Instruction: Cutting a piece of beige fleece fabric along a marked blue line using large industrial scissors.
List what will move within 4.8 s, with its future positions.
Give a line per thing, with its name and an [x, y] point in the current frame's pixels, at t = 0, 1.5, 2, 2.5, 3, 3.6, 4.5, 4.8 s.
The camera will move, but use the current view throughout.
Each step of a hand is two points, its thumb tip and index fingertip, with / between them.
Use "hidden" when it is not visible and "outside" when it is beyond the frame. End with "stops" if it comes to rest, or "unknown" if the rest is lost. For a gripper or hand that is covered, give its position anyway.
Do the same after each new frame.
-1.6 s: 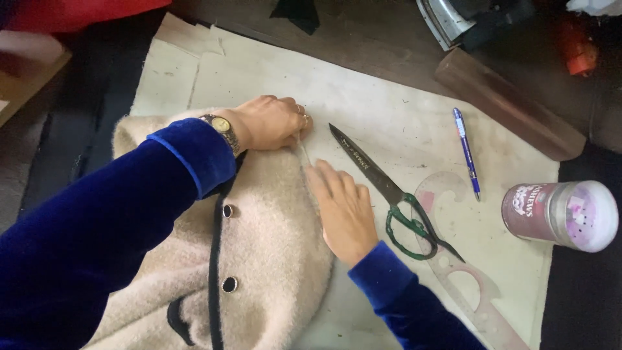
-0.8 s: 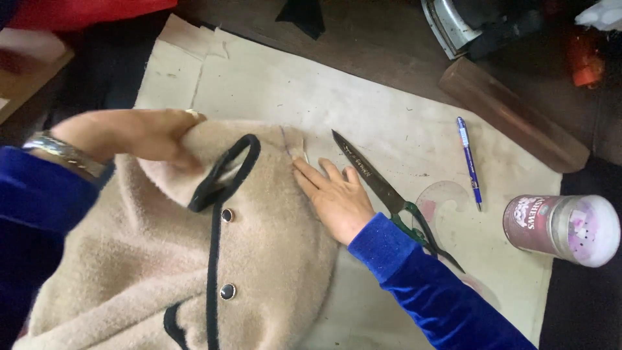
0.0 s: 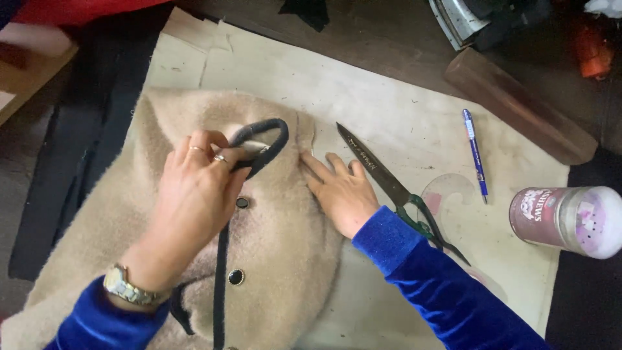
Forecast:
beige fleece jacket with black trim: [199, 224] [203, 223] [201, 220] [200, 219] [198, 220] [200, 218] [208, 211] [210, 213]
left hand: [243, 177]/[242, 155] [263, 169]/[275, 159] [214, 217]/[216, 209] [289, 186]/[282, 184] [291, 193]/[289, 186] [310, 215]/[307, 196] [307, 206]/[310, 188] [307, 214]/[311, 190]
right hand: [325, 195]/[309, 182] [328, 206]/[316, 185] [327, 205]/[316, 184] [328, 209]/[301, 164] [327, 209]/[299, 164] [326, 209]/[299, 164] [329, 258]/[332, 276] [349, 227]/[356, 228]

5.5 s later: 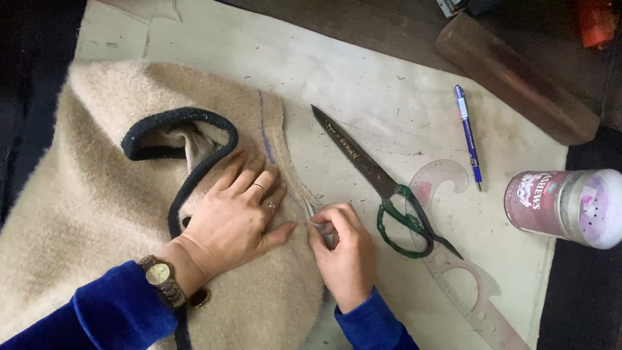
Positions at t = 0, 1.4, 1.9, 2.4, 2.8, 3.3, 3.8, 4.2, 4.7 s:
left hand: [298, 230]/[279, 187] [292, 239]/[296, 203] [289, 230]/[296, 203] [289, 231]/[296, 203] [291, 230]/[284, 205] [284, 215]/[274, 172] [284, 214]/[277, 170] [284, 213]/[282, 176] [281, 250]/[295, 207]
right hand: [313, 229]/[315, 227] [310, 211]/[322, 221] [314, 217]/[317, 220] [318, 212]/[320, 204] [296, 225]/[289, 193] [295, 225]/[288, 208] [296, 227]/[287, 202] [296, 225]/[288, 209] [294, 224]/[290, 195]

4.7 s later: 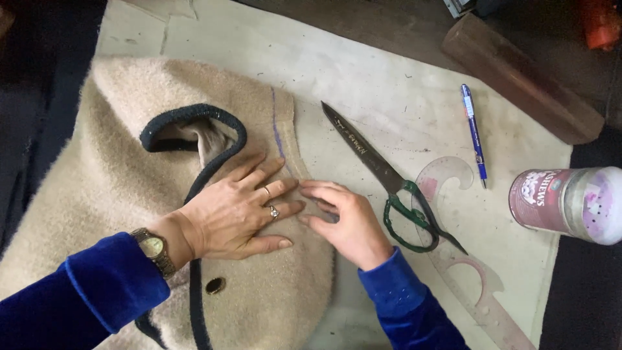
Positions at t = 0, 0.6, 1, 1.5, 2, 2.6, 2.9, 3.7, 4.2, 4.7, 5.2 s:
large green-handled scissors: [393, 182] [393, 182] [391, 185] [412, 225] [431, 252] [428, 252] [436, 252] [429, 258] stops
right hand: [300, 220]/[297, 191] [349, 196]/[342, 177] [409, 225]/[406, 176] [409, 257]/[418, 256] [441, 280]/[449, 268] [427, 281]/[439, 260] [436, 281]/[442, 252] [425, 290]/[443, 262] [425, 294]/[438, 257] [426, 285]/[440, 251] [424, 290]/[434, 257]

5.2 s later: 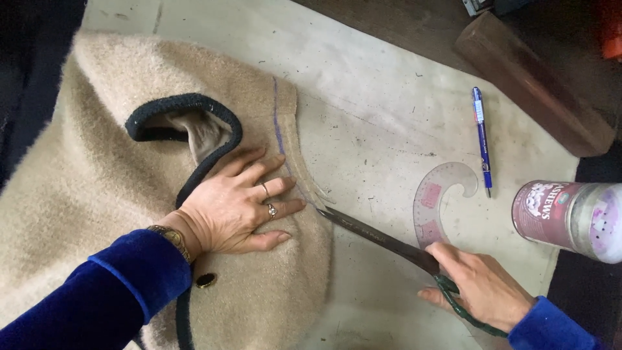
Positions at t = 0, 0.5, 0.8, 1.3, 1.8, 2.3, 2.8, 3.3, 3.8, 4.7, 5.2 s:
large green-handled scissors: [425, 262] [392, 263] [384, 269] [382, 275] [380, 276] [374, 270] [368, 269] [369, 271] [360, 266] [369, 270] [386, 276]
right hand: [418, 294]/[431, 261] [403, 293]/[398, 285] [390, 299]/[379, 271] [374, 295]/[378, 280] [373, 292]/[385, 301] [368, 292]/[391, 306] [361, 288]/[370, 302] [361, 290]/[363, 281] [358, 304]/[343, 273] [389, 284]/[399, 285] [412, 322]/[417, 303]

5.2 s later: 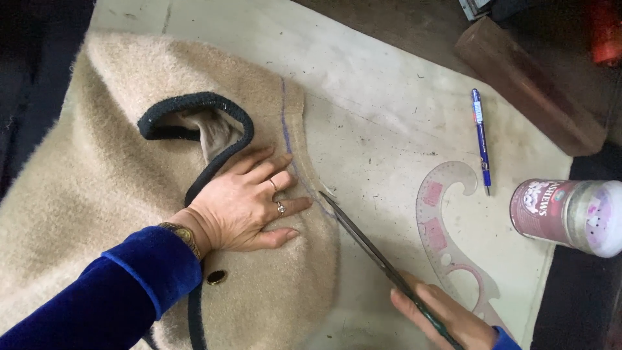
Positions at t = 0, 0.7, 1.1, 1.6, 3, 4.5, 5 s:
large green-handled scissors: [391, 272] [380, 275] [379, 275] [372, 267] [358, 259] [364, 264] [358, 261]
right hand: [418, 316]/[422, 298] [374, 295]/[372, 287] [370, 291]/[376, 292] [365, 286]/[377, 302] [349, 279]/[366, 295] [355, 280]/[350, 282] [349, 276]/[357, 289]

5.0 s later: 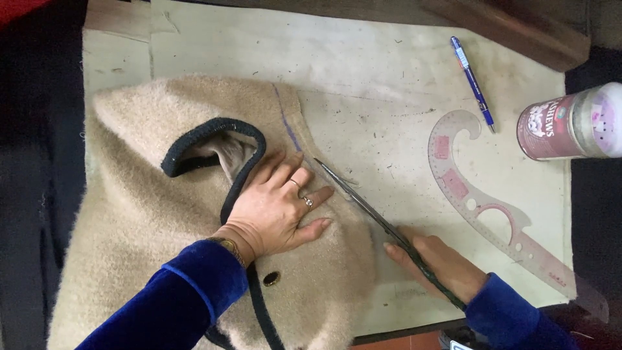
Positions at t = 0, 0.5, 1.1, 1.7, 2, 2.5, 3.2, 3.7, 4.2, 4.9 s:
beige fleece jacket with black trim: [216, 218] [215, 218] [216, 218] [214, 219] [216, 218] [218, 211] [222, 194] [224, 194] [220, 196] [214, 205]
large green-handled scissors: [390, 230] [389, 234] [389, 235] [392, 235] [391, 234] [392, 238] [390, 238] [390, 238] [393, 234] [377, 226]
left hand: [329, 225]/[332, 188] [328, 225]/[331, 189] [330, 225]/[331, 188] [330, 224]/[330, 188] [330, 224]/[332, 188] [334, 223]/[316, 167] [315, 213]/[305, 157] [315, 209]/[301, 153] [310, 207]/[300, 163] [309, 208]/[293, 166]
right hand: [386, 246]/[396, 256] [383, 249]/[391, 261] [384, 249]/[389, 258] [385, 251]/[392, 259] [384, 249]/[395, 258] [384, 254]/[408, 253] [384, 252]/[411, 256] [385, 253]/[410, 257] [388, 254]/[394, 251] [368, 243]/[380, 241]

